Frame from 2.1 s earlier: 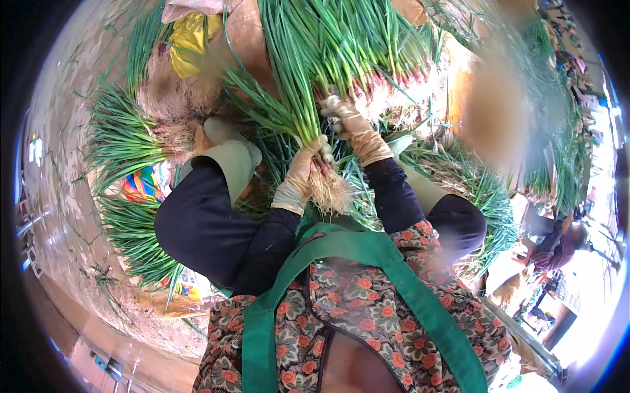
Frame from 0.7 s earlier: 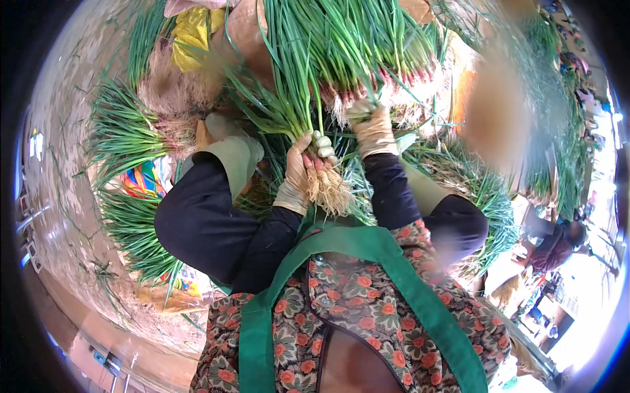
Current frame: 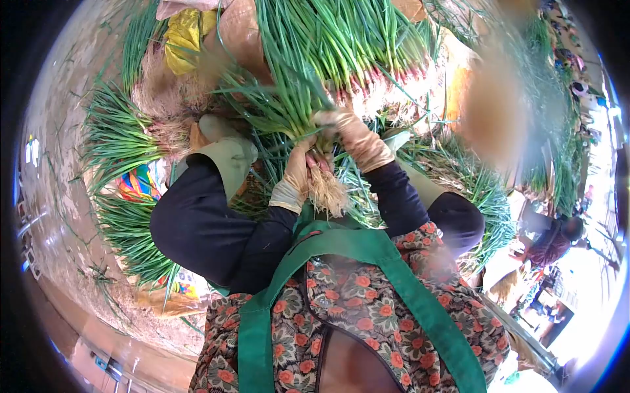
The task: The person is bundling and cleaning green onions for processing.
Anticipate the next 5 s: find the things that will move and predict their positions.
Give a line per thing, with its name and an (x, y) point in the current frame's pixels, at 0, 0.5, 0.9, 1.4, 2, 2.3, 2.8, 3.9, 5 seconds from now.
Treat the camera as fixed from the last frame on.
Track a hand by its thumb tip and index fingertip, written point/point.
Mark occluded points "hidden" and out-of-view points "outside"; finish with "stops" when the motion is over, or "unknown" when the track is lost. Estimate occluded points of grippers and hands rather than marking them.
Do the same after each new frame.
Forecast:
bunch of green onions: (298, 118) (283, 107) (278, 105) (280, 114) (266, 108) (267, 110) (279, 110) (264, 105) (277, 107)
left hand: (310, 137)/(320, 142) (307, 126)/(313, 126) (306, 124)/(308, 124) (307, 130)/(311, 130) (286, 123)/(298, 116) (294, 125)/(298, 135) (303, 133)/(305, 140) (281, 123)/(291, 117) (293, 128)/(304, 131)
right hand: (318, 116)/(315, 116) (352, 143)/(350, 140) (344, 99)/(350, 96) (316, 109)/(310, 116) (307, 124)/(305, 119) (314, 120)/(320, 114) (299, 113)/(294, 103) (310, 117)/(314, 114) (311, 121)/(306, 126)

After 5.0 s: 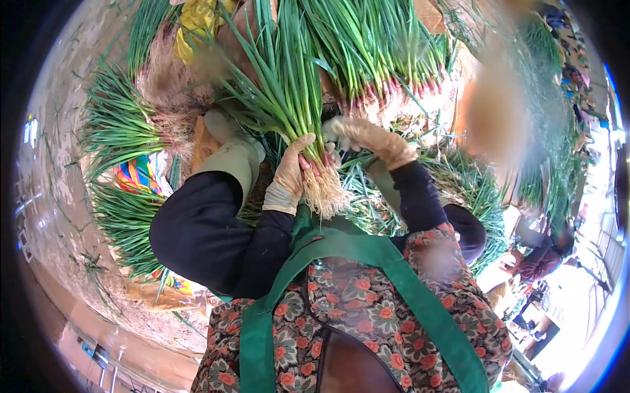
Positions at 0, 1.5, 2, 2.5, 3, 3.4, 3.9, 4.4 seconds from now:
bunch of green onions: (297, 113) (310, 122) (309, 116) (291, 108) (298, 112) (302, 111) (307, 109) (307, 110)
left hand: (312, 136)/(323, 140) (335, 153)/(332, 161) (322, 147)/(336, 136) (320, 134)/(324, 134) (329, 136)/(332, 141) (329, 140)/(334, 146) (316, 130)/(336, 119) (327, 133)/(335, 133)
right hand: (331, 131)/(323, 134) (332, 128)/(333, 128) (482, 159)/(482, 158) (387, 119)/(387, 110) (333, 128)/(334, 122) (326, 110)/(323, 114) (362, 99)/(362, 95) (349, 138)/(340, 131)

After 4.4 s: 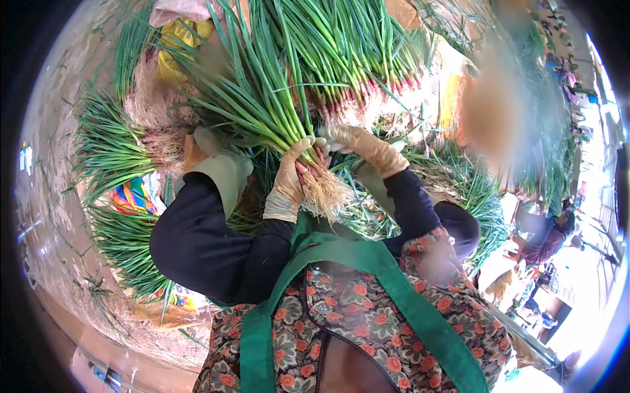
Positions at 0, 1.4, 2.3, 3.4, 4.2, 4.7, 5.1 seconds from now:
left hand: (305, 140)/(314, 139) (302, 141)/(312, 140) (307, 150)/(314, 149) (310, 142)/(309, 133) (300, 140)/(312, 137) (299, 140)/(312, 140) (282, 147)/(304, 145)
right hand: (329, 142)/(320, 137) (313, 120)/(320, 114) (310, 104)/(306, 110) (492, 198)/(495, 192) (334, 152)/(336, 141) (312, 111)/(303, 112) (340, 94)/(330, 101)

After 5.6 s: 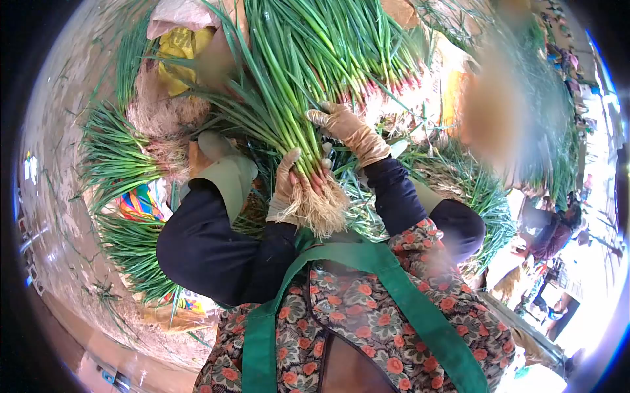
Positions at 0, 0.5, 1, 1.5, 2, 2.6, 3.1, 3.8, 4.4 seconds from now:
left hand: (294, 147)/(319, 140) (308, 147)/(320, 148) (282, 148)/(309, 148) (290, 144)/(313, 137) (298, 143)/(318, 141) (282, 145)/(317, 135) (298, 138)/(317, 134) (276, 146)/(306, 126) (287, 140)/(318, 134)
right hand: (307, 114)/(309, 113) (311, 128)/(310, 122) (337, 105)/(337, 114) (332, 127)/(341, 124) (324, 125)/(318, 131) (317, 113)/(323, 105) (357, 122)/(358, 111) (309, 104)/(296, 107) (334, 139)/(336, 137)

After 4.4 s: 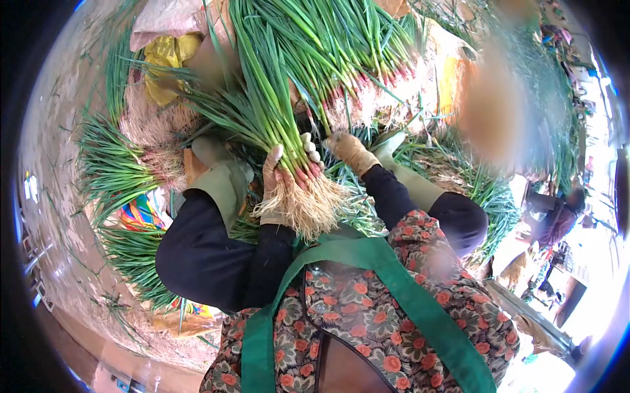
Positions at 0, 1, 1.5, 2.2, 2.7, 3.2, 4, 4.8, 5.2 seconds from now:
bunch of green onions: (279, 126) (275, 132) (276, 129) (280, 124) (283, 125) (289, 128) (281, 127) (292, 124) (297, 125)
left hand: (276, 145)/(308, 135) (269, 149)/(303, 135) (266, 149)/(299, 134) (272, 143)/(305, 131) (277, 141)/(309, 131) (285, 148)/(316, 144) (263, 155)/(296, 146) (288, 145)/(327, 139) (298, 144)/(328, 145)
right hand: (327, 137)/(330, 135) (339, 106)/(329, 107) (305, 123)/(300, 132) (311, 112)/(315, 108) (330, 135)/(340, 128) (318, 122)/(316, 138) (301, 120)/(296, 124) (355, 113)/(360, 112) (338, 163)/(327, 153)

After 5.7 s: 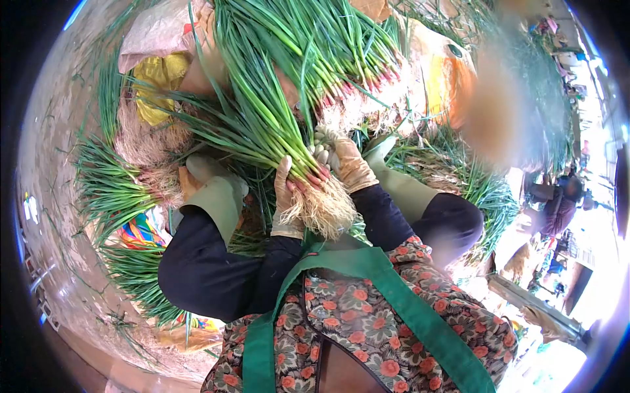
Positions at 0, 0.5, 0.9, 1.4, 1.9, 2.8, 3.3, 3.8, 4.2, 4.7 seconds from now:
left hand: (282, 156)/(313, 154) (267, 165)/(299, 148) (272, 159)/(312, 146) (281, 154)/(310, 149) (266, 154)/(300, 142) (267, 159)/(299, 151) (273, 155)/(300, 149) (267, 161)/(297, 147) (266, 163)/(296, 148) (275, 158)/(305, 151)
right hand: (327, 126)/(318, 129) (335, 152)/(331, 145) (327, 88)/(340, 80) (308, 129)/(308, 131) (307, 109)/(298, 121) (320, 112)/(313, 115) (297, 123)/(305, 114) (325, 119)/(326, 118) (345, 185)/(345, 185) (302, 133)/(310, 134)

